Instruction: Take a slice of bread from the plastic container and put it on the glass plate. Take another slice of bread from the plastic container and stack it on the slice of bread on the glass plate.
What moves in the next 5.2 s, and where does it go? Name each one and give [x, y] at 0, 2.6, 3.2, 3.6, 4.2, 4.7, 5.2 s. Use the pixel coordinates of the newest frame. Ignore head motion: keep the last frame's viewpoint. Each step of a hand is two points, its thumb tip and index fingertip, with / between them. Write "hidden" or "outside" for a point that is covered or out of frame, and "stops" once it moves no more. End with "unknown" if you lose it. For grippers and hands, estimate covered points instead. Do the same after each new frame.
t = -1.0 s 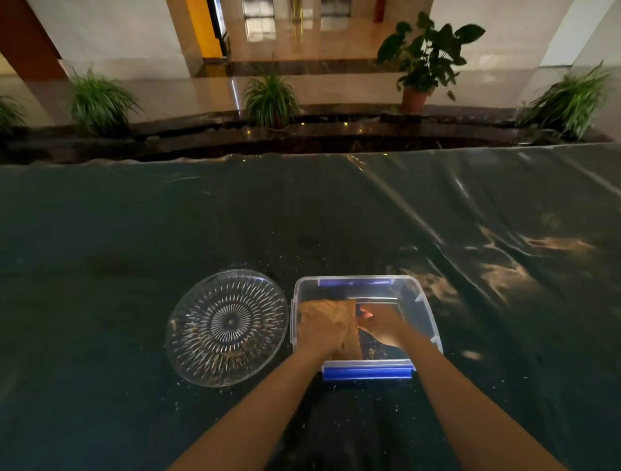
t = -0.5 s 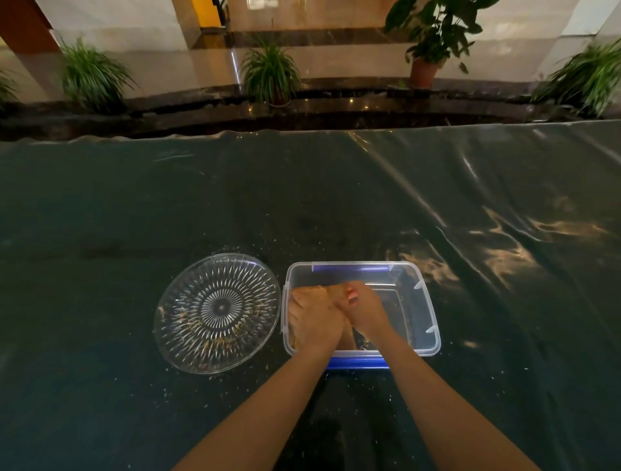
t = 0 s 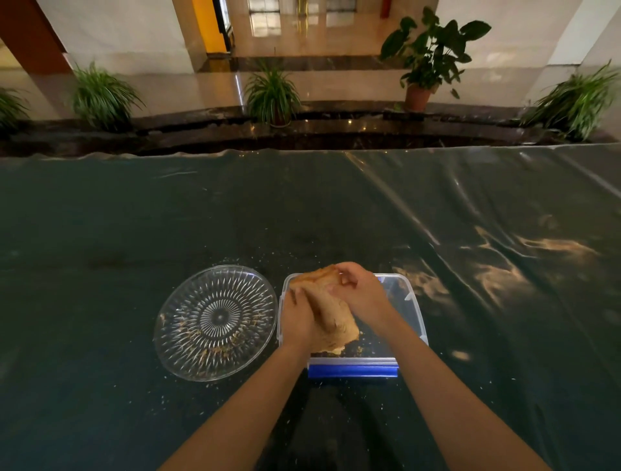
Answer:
slice of brown bread: [325, 309] [218, 287] stops
slice of brown bread: hidden [319, 324] [325, 323] [327, 282] [227, 288] [220, 293] [218, 294]
left hand: [302, 286]/[312, 289] [328, 302]/[294, 301] [321, 303]/[303, 306] [305, 271]/[305, 274] [201, 284]/[208, 279] [194, 294]/[194, 282] [193, 288]/[198, 288]
right hand: [325, 283]/[329, 268] [345, 307]/[343, 316] [335, 304]/[340, 303] [333, 264]/[338, 256] [238, 266]/[241, 271] [234, 276]/[247, 271] [227, 287]/[245, 280]

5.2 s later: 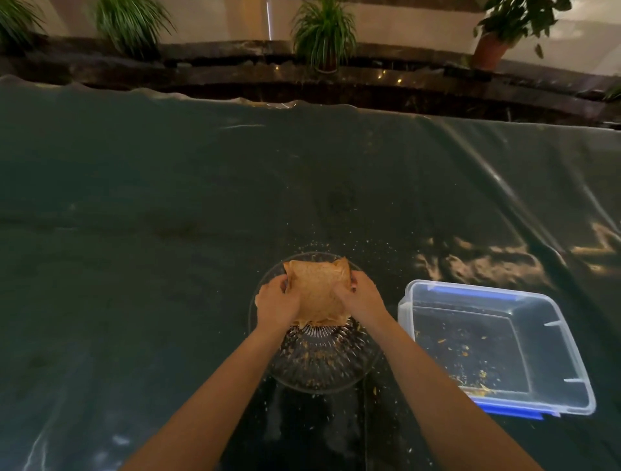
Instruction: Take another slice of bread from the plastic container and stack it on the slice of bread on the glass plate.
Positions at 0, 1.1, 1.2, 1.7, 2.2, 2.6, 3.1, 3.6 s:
slice of brown bread: [318, 289] [319, 298] [319, 297] [319, 303] [320, 311] [321, 331] [320, 335] [322, 341]
left hand: [295, 282]/[293, 279] [299, 293]/[292, 286] [299, 293]/[292, 286] [299, 305]/[288, 282] [301, 316]/[286, 292] [306, 332]/[289, 312] [306, 332]/[288, 308] [304, 335]/[277, 310]
right hand: [331, 284]/[343, 273] [325, 291]/[342, 277] [325, 289]/[344, 275] [334, 295]/[342, 281] [337, 303]/[352, 287] [341, 323]/[353, 304] [339, 327]/[350, 308] [341, 328]/[359, 305]

